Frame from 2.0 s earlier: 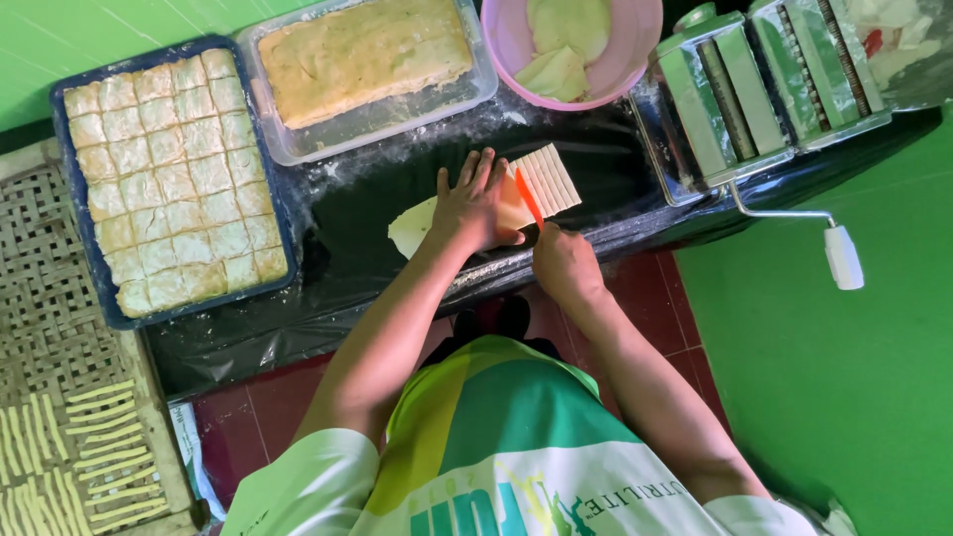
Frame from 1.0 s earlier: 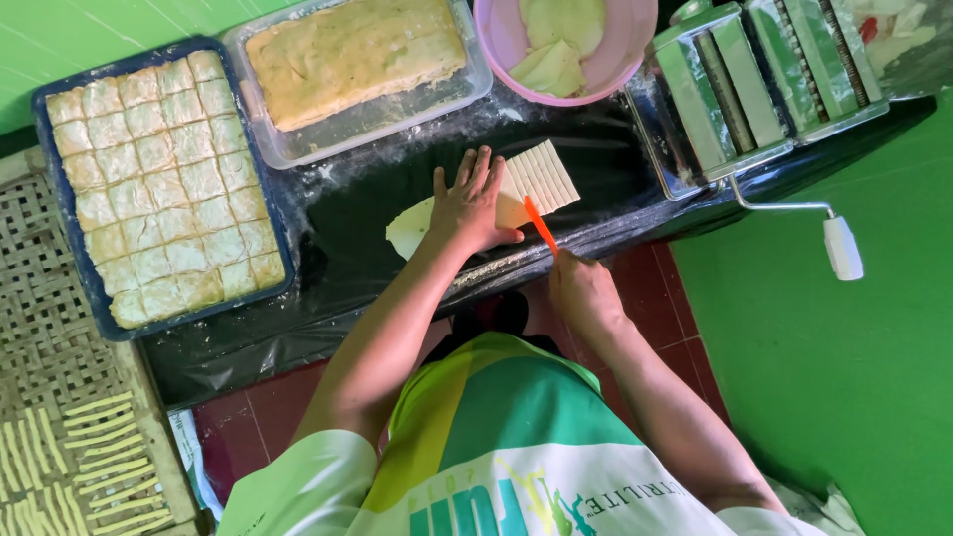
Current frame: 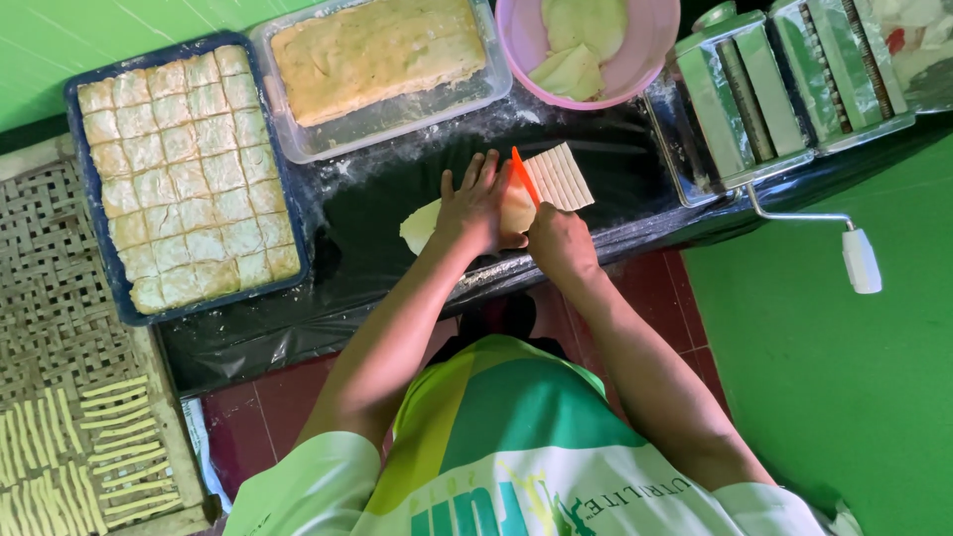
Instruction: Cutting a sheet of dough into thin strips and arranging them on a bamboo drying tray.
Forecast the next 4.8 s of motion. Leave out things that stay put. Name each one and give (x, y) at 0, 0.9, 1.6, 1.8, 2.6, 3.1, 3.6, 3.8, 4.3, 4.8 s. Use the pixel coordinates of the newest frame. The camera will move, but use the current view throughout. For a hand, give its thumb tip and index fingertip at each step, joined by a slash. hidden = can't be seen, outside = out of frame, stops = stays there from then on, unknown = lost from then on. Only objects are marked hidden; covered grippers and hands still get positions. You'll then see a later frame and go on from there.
orange plastic knife: (529, 183) (551, 234) (533, 197) (528, 176) (534, 201) (546, 233) (545, 236) (534, 208) (523, 180) (524, 188)
right hand: (536, 223)/(544, 222) (562, 273)/(566, 276) (544, 231)/(551, 236) (540, 221)/(546, 223) (548, 244)/(552, 243) (555, 277)/(563, 272) (556, 271)/(562, 276) (545, 248)/(552, 251) (533, 220)/(540, 224) (535, 236)/(543, 231)

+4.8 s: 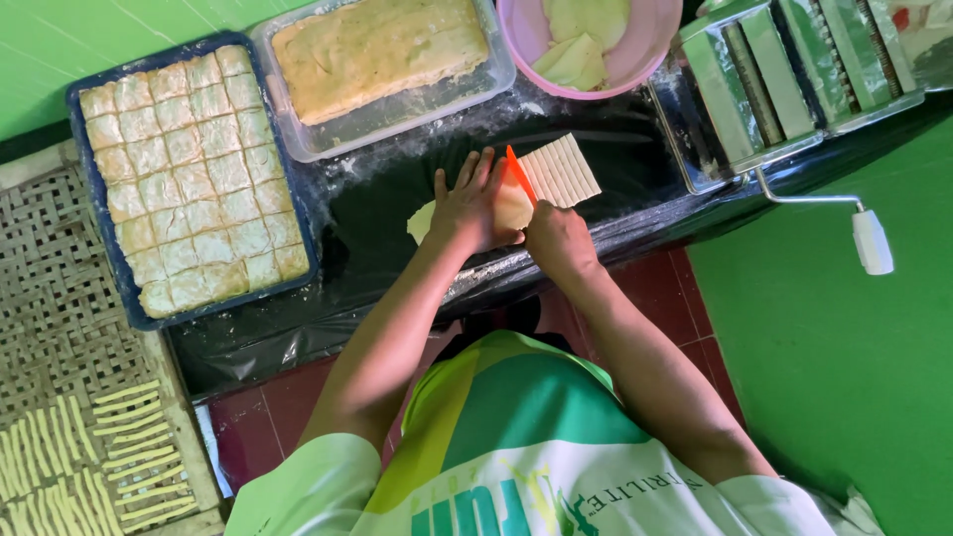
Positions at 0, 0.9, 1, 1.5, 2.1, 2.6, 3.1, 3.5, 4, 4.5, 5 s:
orange plastic knife: (524, 182) (548, 241) (542, 226) (519, 175) (518, 183) (532, 217) (546, 245) (530, 213) (517, 183) (514, 185) (531, 221)
right hand: (536, 229)/(544, 224) (562, 277)/(567, 280) (556, 263)/(562, 267) (532, 220)/(540, 217) (529, 227)/(536, 222) (551, 263)/(555, 261) (563, 284)/(568, 287) (544, 252)/(551, 253) (530, 220)/(536, 225) (528, 231)/(535, 228) (545, 270)/(550, 267)

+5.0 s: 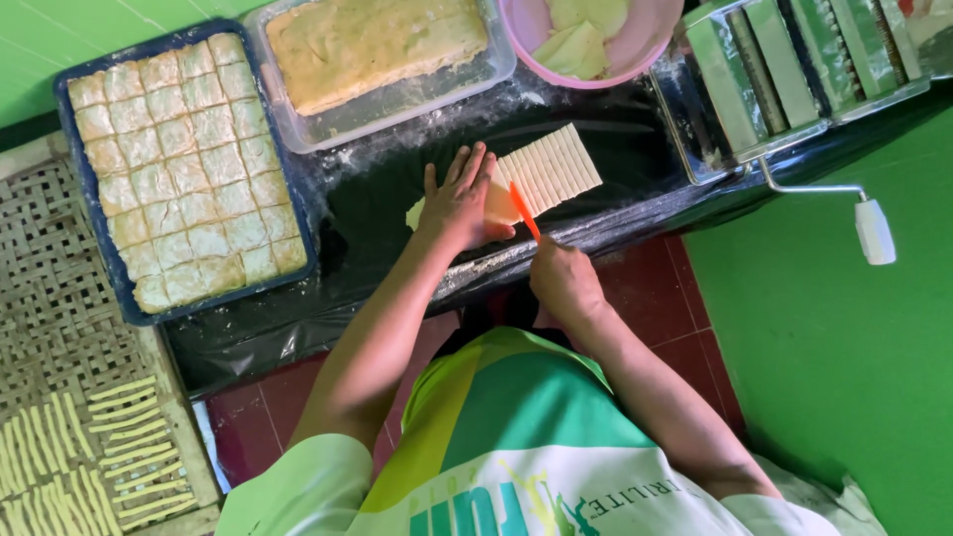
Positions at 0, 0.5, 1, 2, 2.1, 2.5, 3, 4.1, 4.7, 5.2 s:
orange plastic knife: (527, 216) (543, 247) (517, 195) (517, 197) (520, 211) (531, 224) (531, 228) (505, 183) (526, 227) (525, 225)
right hand: (541, 265)/(547, 262) (556, 284)/(565, 288) (534, 240)/(540, 238) (533, 242)/(538, 238) (535, 252)/(541, 250) (545, 273)/(552, 270) (544, 266)/(551, 270) (519, 230)/(527, 225) (537, 271)/(544, 270) (538, 259)/(544, 268)

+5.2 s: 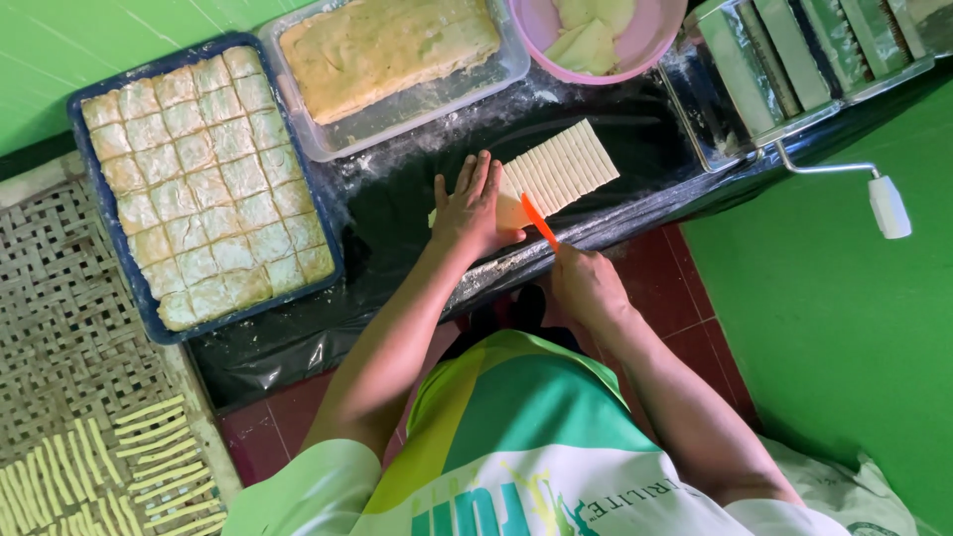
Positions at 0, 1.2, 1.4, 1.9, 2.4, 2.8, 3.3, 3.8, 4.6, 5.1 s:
orange plastic knife: (542, 225) (525, 185) (533, 198) (544, 226) (546, 237) (516, 183) (512, 181) (519, 191) (544, 233) (514, 181)
right hand: (557, 258)/(563, 267) (541, 226)/(546, 223) (550, 240)/(555, 239) (558, 273)/(564, 267) (564, 282)/(570, 278) (527, 226)/(537, 221) (521, 226)/(532, 220) (533, 233)/(540, 232) (561, 273)/(565, 275) (528, 226)/(537, 220)

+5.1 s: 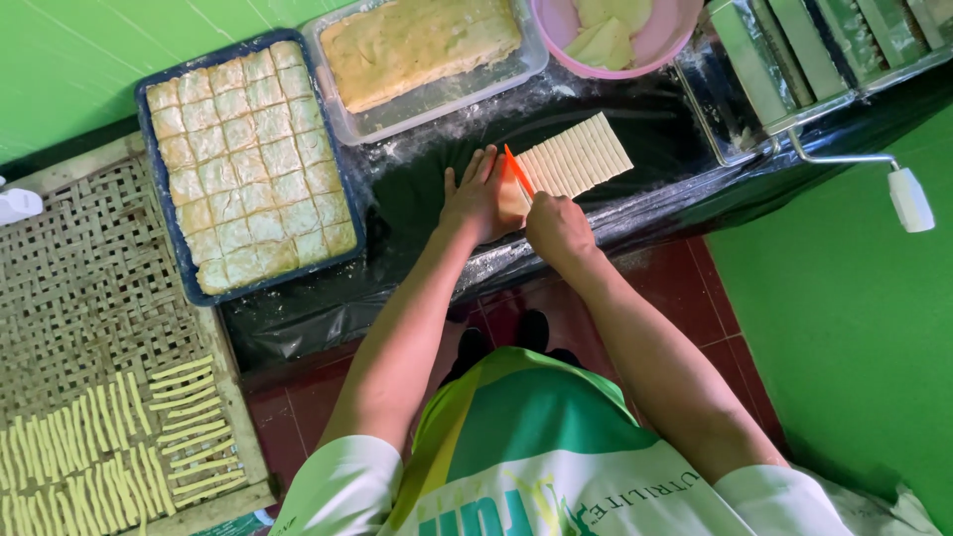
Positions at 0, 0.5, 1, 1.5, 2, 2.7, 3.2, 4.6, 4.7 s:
orange plastic knife: (521, 176) (521, 175) (533, 202) (544, 220) (542, 220) (518, 170) (517, 173) (521, 186) (517, 175)
right hand: (534, 220)/(543, 215) (534, 216)/(542, 213) (547, 243)/(553, 242) (558, 260)/(564, 261) (558, 258)/(563, 259) (533, 217)/(541, 213) (530, 222)/(539, 214) (539, 225)/(543, 224) (531, 218)/(540, 213)

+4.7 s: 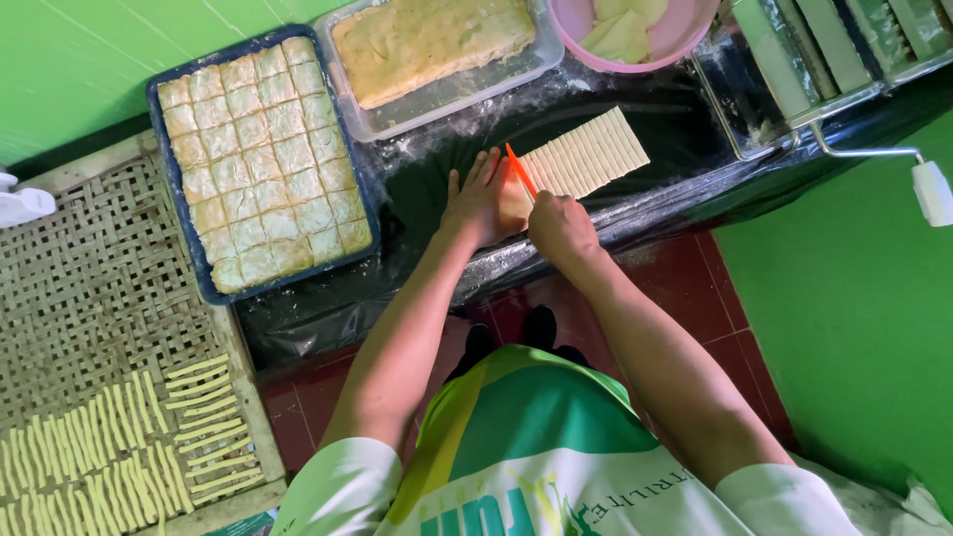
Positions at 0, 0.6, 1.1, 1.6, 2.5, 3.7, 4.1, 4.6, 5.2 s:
orange plastic knife: (524, 174) (523, 174) (535, 201) (550, 231) (522, 173) (535, 214) (546, 235) (515, 179) (514, 179)
right hand: (539, 217)/(547, 213) (535, 219)/(546, 214) (551, 243)/(557, 244) (565, 273)/(571, 274) (538, 217)/(546, 217) (551, 258)/(557, 259) (562, 275)/(570, 277) (531, 219)/(538, 216) (528, 224)/(536, 218)

